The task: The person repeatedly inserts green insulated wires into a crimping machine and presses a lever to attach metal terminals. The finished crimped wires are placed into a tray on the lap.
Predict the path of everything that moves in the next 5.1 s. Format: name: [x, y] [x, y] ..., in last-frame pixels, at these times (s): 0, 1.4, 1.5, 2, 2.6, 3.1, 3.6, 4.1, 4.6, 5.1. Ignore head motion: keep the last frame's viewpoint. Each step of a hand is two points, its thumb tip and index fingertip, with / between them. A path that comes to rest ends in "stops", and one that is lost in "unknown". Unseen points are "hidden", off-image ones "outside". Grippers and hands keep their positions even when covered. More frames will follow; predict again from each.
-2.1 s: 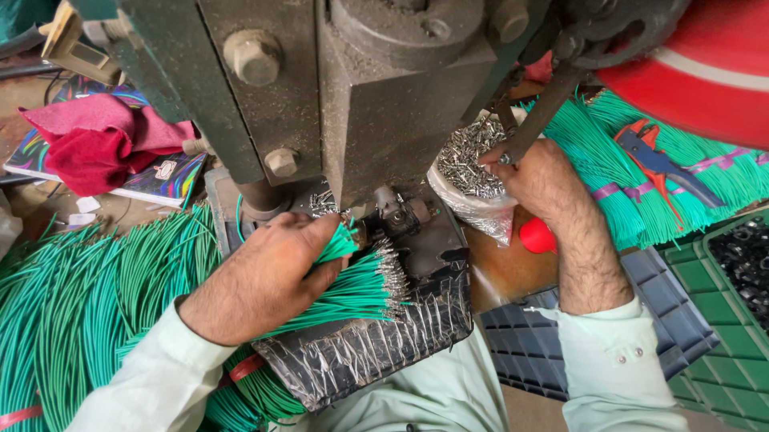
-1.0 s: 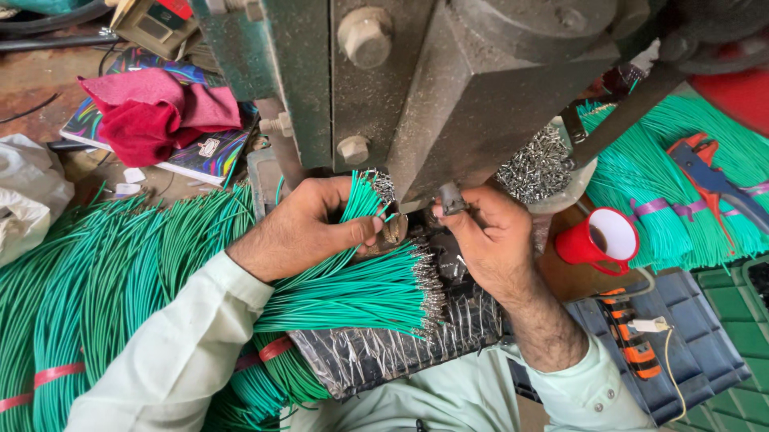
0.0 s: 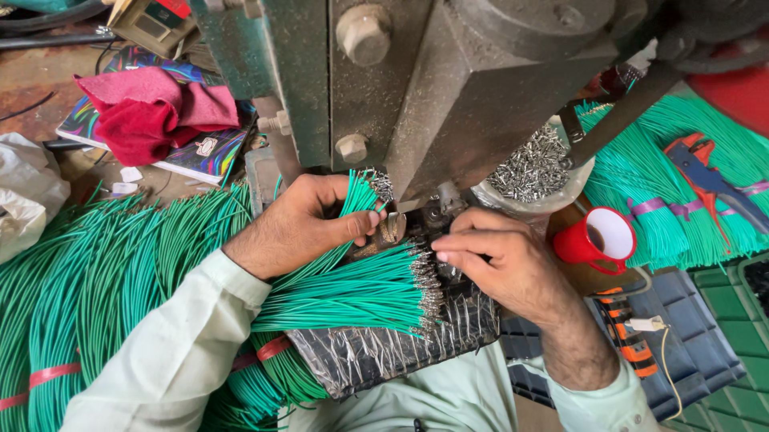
right hand: [445, 254]/[439, 242] [467, 263]/[461, 250] [467, 261]/[463, 251] [419, 215]/[417, 212] [421, 231]/[415, 223] [453, 235]/[449, 232] [412, 216]/[415, 214] [421, 233]/[415, 225] [447, 231]/[440, 228] [412, 215]/[414, 216]

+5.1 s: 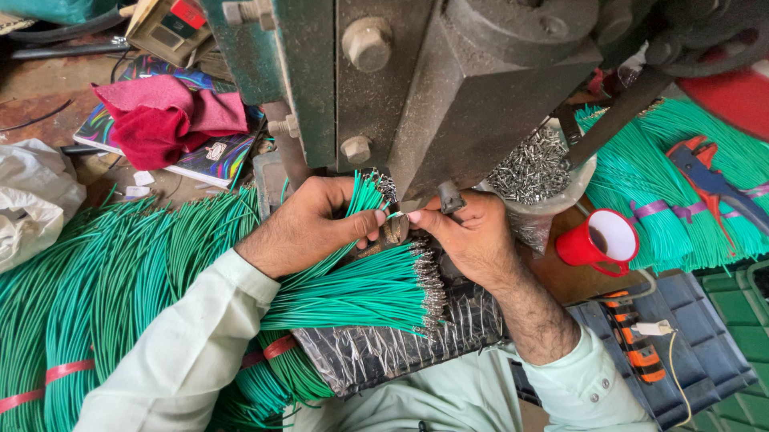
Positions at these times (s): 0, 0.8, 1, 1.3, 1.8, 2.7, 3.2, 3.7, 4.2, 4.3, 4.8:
handful of small metal terminals: hidden hidden hidden [480, 239] [457, 269] stops
left hand: [381, 220]/[379, 229] [371, 219]/[382, 213] [380, 223]/[382, 222] [379, 227]/[380, 229] [384, 226]/[378, 216] [375, 224]/[377, 226] stops
right hand: [415, 216]/[417, 217] [524, 192]/[518, 175] [530, 167]/[529, 159] [490, 241]/[479, 238] [475, 287]/[466, 266] [432, 218]/[429, 211] [414, 217]/[421, 218] [455, 249]/[447, 241] [450, 222]/[443, 217] [436, 221]/[425, 212] [419, 208]/[415, 210]

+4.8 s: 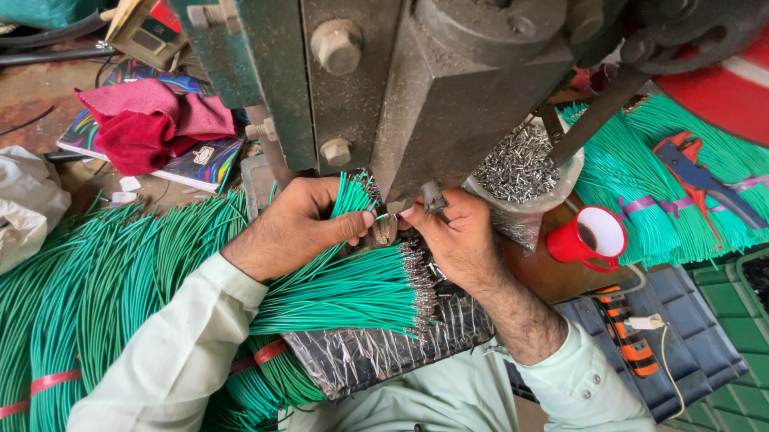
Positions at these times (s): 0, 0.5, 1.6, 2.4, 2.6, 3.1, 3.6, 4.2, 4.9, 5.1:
left hand: [369, 222]/[368, 229] [371, 223]/[368, 229] [374, 231]/[375, 234] [366, 221]/[365, 226] [367, 222]/[364, 227] [373, 238]/[370, 230] [371, 225]/[368, 229] stops
right hand: [408, 209]/[404, 211] [404, 212]/[408, 215] [446, 271]/[437, 257] [416, 215]/[412, 211] [405, 217]/[407, 217] [442, 237]/[433, 225] [454, 223]/[446, 218] [404, 216]/[410, 219] [453, 245]/[453, 240] [433, 218]/[421, 216]

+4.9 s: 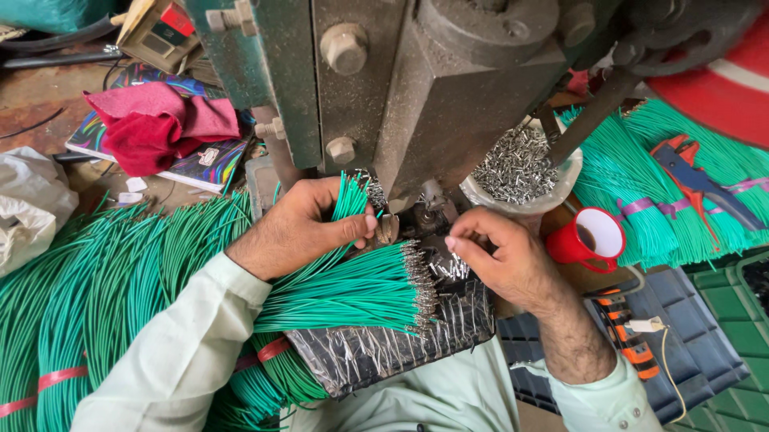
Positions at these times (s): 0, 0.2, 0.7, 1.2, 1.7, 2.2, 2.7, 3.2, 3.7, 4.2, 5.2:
right hand: [454, 244]/[454, 240] [434, 218]/[423, 216] [406, 216]/[413, 218] [453, 243]/[447, 232] [441, 218]/[429, 216] [407, 218]/[408, 218] [435, 243]/[428, 237] [447, 222]/[440, 215] [407, 216]/[408, 218] [434, 250]/[429, 240] [408, 217]/[410, 217]

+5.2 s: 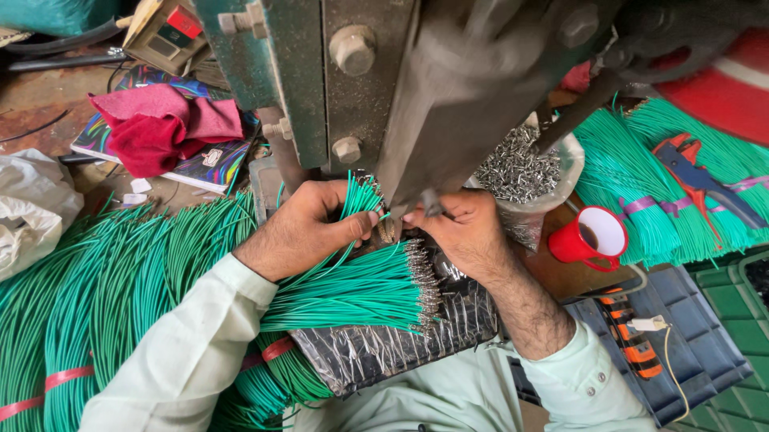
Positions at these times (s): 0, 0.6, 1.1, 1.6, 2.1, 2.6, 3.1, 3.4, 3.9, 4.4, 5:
left hand: [374, 222]/[373, 227] [378, 222]/[378, 226] [376, 221]/[371, 227] [376, 221]/[370, 229] [378, 223]/[373, 227] [374, 220]/[372, 229] [375, 220]/[369, 232] [380, 240]/[377, 228] [375, 223]/[372, 227] stops
right hand: [411, 216]/[413, 215] [457, 264]/[458, 256] [419, 215]/[416, 211] [412, 213]/[407, 210] [451, 273]/[451, 259] [421, 214]/[419, 209] [410, 220]/[408, 218] [451, 255]/[446, 243] [428, 220]/[416, 210] [415, 214]/[410, 209] [451, 275]/[448, 271]

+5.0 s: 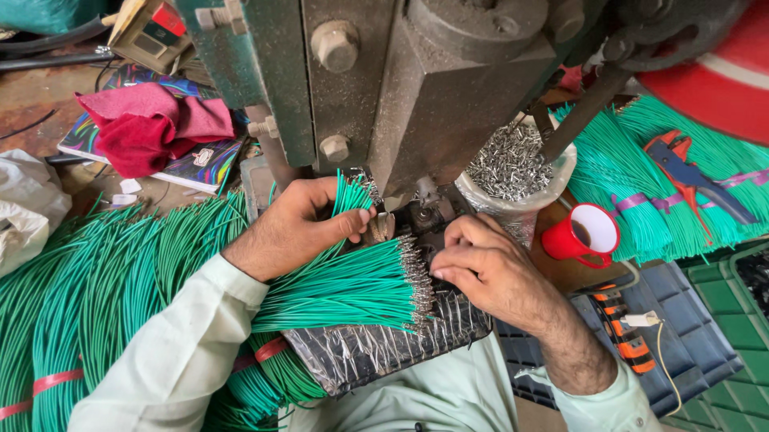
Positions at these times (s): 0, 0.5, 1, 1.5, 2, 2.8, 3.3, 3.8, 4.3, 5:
left hand: [366, 220]/[370, 220] [365, 218]/[362, 227] [366, 218]/[363, 225] [369, 222]/[368, 226] [367, 216]/[366, 224] [372, 236]/[368, 228] [365, 220]/[367, 221] [365, 217]/[368, 222] [366, 222]/[370, 221] [369, 224]/[372, 223]
right hand: [443, 272]/[441, 268] [410, 213]/[406, 209] [404, 219]/[401, 214] [455, 250]/[452, 242] [409, 213]/[404, 211] [463, 235]/[457, 227] [451, 227]/[443, 218] [403, 215]/[406, 213] [408, 227]/[401, 215] [439, 216]/[434, 208]

